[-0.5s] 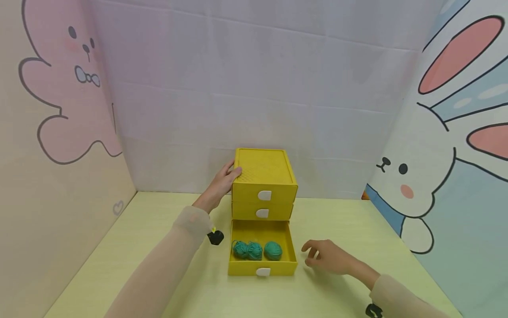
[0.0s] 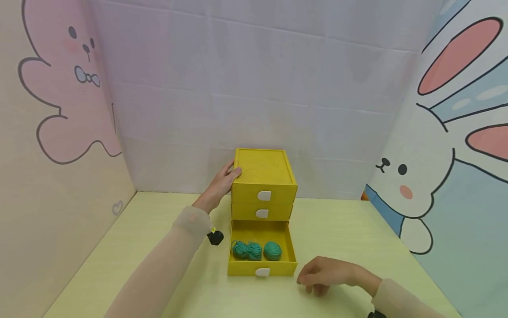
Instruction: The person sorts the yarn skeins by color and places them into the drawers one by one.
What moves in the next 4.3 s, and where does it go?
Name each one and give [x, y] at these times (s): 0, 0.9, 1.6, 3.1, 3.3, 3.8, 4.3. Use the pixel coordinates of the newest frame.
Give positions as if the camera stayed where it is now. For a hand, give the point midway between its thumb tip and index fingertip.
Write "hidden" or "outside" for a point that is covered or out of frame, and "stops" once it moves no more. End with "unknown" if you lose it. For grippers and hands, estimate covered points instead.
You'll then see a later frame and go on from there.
yellow plastic drawer with green yarn: [262, 254] [262, 254] [261, 251] [260, 238] [259, 235] [259, 231] [260, 227]
right hand: [299, 283] [273, 279] [260, 273] [258, 248] [258, 244] [258, 236] [258, 231]

